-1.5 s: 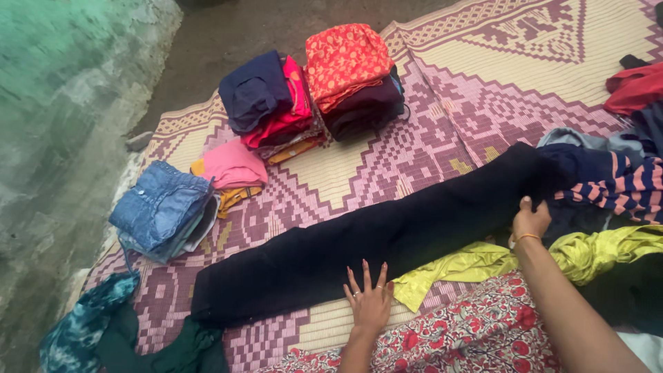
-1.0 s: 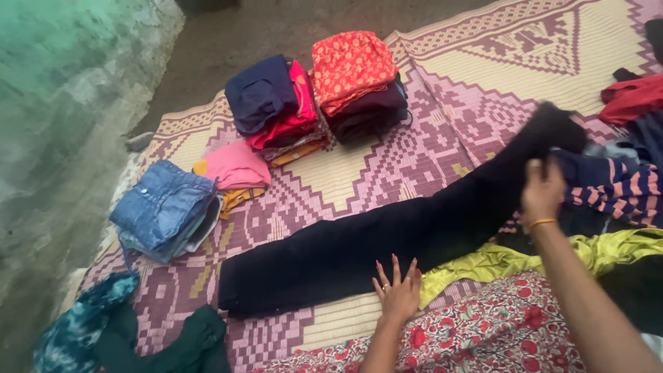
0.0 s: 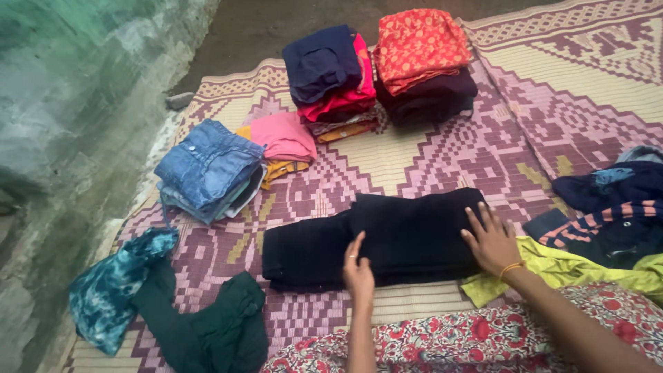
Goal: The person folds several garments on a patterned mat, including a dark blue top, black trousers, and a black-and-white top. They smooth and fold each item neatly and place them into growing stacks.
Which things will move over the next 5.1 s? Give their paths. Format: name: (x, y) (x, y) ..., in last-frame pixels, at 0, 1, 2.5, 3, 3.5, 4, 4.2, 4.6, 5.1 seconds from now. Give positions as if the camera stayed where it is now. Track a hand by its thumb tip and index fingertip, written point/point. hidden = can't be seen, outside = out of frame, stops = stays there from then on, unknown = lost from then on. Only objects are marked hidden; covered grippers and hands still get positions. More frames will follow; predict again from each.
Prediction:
black trousers with brown label: (378, 240) (386, 240) (405, 244) (364, 238) (365, 239) (374, 253) (374, 255) (346, 219) (353, 247)
left hand: (364, 263)/(360, 238) (362, 260)/(355, 235) (356, 234)/(367, 230) (333, 238)/(330, 237) (332, 248)/(316, 244) (348, 254)/(344, 262) (349, 248)/(344, 250) (361, 260)/(346, 234) (374, 262)/(361, 242)
right hand: (463, 235)/(468, 208) (442, 235)/(444, 210) (416, 226)/(409, 203) (381, 254)/(380, 229) (382, 243)/(385, 216) (390, 250)/(391, 222) (407, 257)/(407, 232) (431, 241)/(431, 225) (389, 236)/(392, 215)

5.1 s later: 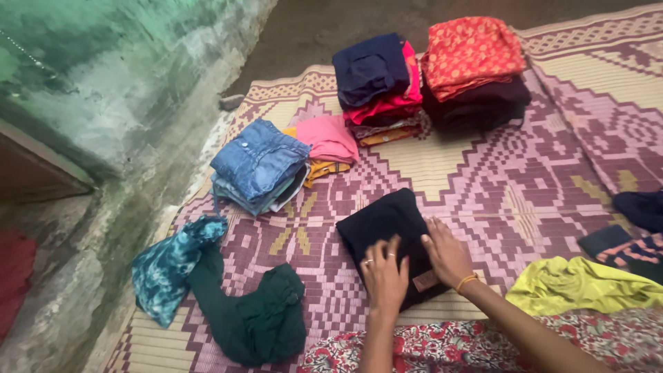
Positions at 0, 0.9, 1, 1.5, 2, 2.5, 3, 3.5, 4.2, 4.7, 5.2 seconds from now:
black trousers with brown label: (392, 243) (395, 248) (399, 257) (453, 270) (500, 117) (481, 41) (487, 43) stops
left hand: (408, 263)/(396, 243) (386, 276)/(351, 280) (386, 278)/(356, 289) (419, 279)/(393, 269) (456, 154)/(431, 151) (471, 115)/(448, 89) (486, 130)/(462, 102) (647, 152)/(614, 114) outside outside outside
right hand: (425, 238)/(429, 218) (428, 272)/(439, 247) (430, 276)/(448, 258) (467, 288)/(467, 283) (505, 168)/(505, 170) (480, 99)/(492, 72) (504, 128)/(514, 98) (644, 162)/outside outside outside outside

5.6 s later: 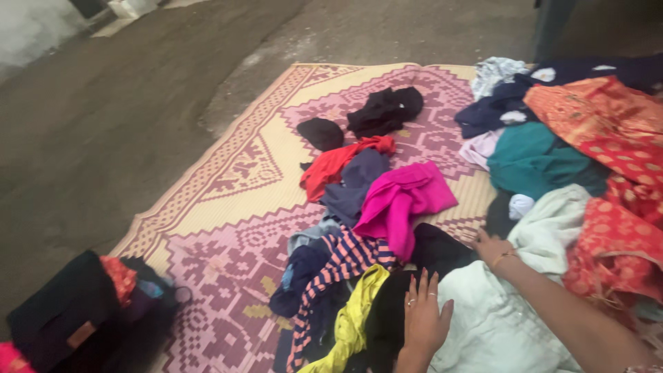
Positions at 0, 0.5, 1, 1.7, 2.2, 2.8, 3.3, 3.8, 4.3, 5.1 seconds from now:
dark grey trousers: (499, 216) (448, 230) (331, 328) outside outside outside outside outside outside outside
left hand: (452, 303)/(433, 274) (401, 270)/(358, 239) (282, 257)/(279, 251) outside outside outside outside outside outside outside
right hand: (482, 249)/(471, 241) (415, 216)/(404, 205) (284, 240)/(273, 216) (299, 297)/(298, 284) outside outside outside/(270, 368) (296, 289)/(284, 279) (300, 245)/(293, 235) (334, 240)/(340, 216)

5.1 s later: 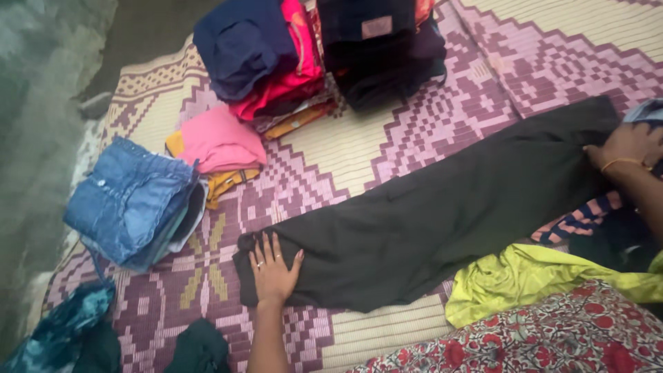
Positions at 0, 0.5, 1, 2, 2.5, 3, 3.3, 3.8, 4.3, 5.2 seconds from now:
dark grey trousers: (430, 216) (383, 244) (333, 257) (339, 256) (375, 236) (357, 258) (342, 269) (341, 282) (320, 261) (354, 260)
left hand: (301, 253)/(271, 233) (305, 253)/(275, 235) (297, 251)/(279, 234) (298, 250)/(264, 238) (356, 245)/(305, 230) (331, 238)/(335, 231) (293, 248)/(299, 245) (309, 257)/(289, 260) (344, 239)/(336, 210) (353, 271)/(331, 267)
right hand: (582, 147)/(624, 124) (459, 138)/(474, 114) (345, 245)/(349, 215) (448, 199)/(471, 172) (490, 158)/(499, 133) (325, 259)/(318, 229) (323, 285)/(320, 260) (358, 269)/(354, 238) (428, 211)/(420, 202) (399, 246)/(410, 236)

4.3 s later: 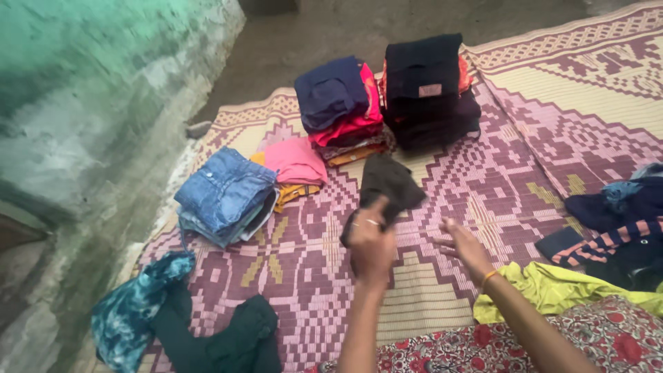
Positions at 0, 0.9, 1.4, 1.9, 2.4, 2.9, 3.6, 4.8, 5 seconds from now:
dark grey trousers: (383, 199) (387, 249) (390, 254) (406, 262) (417, 110) (414, 59) stops
left hand: (384, 225)/(382, 199) (380, 274)/(360, 271) (386, 283)/(360, 280) (391, 273)/(382, 253) (392, 140)/(389, 121) (405, 120)/(397, 103) (425, 128)/(414, 99) outside outside
right hand: (451, 223)/(444, 220) (422, 258)/(432, 253) (424, 271)/(444, 250) (435, 269)/(440, 249) (441, 135)/(450, 119) (435, 98)/(442, 70) (447, 115)/(446, 89) outside outside

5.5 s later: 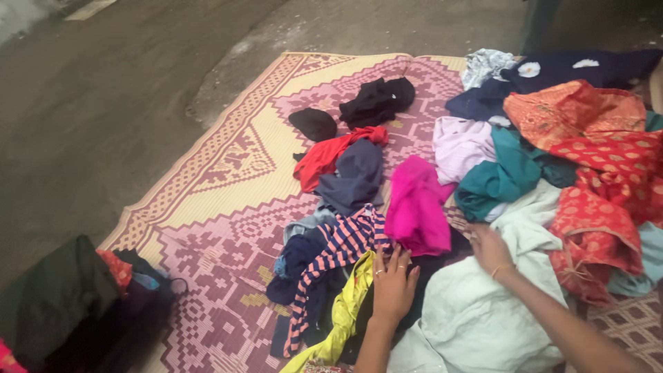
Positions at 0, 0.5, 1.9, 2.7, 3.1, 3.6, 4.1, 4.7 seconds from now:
teal garment: (502, 176) (510, 176) (440, 214) (408, 226) (411, 228) (411, 228) (380, 237) (378, 245)
bluish-white garment: (497, 211) (497, 211) (497, 211) (497, 211) (497, 211) (547, 188) (493, 155) (383, 189)
left hand: (417, 269)/(407, 251) (420, 266)/(414, 246) (352, 249)/(350, 241) (387, 257)/(365, 236) (401, 281)/(380, 262) (404, 289)/(386, 265) (432, 238)/(400, 201) (351, 221)/(339, 206)
right hand: (473, 237)/(467, 226) (482, 207)/(481, 202) (416, 251)/(412, 237) (408, 215)/(405, 212) (419, 224)/(411, 223) (520, 200)/(523, 206) (441, 172)/(449, 169) (418, 203)/(423, 174)

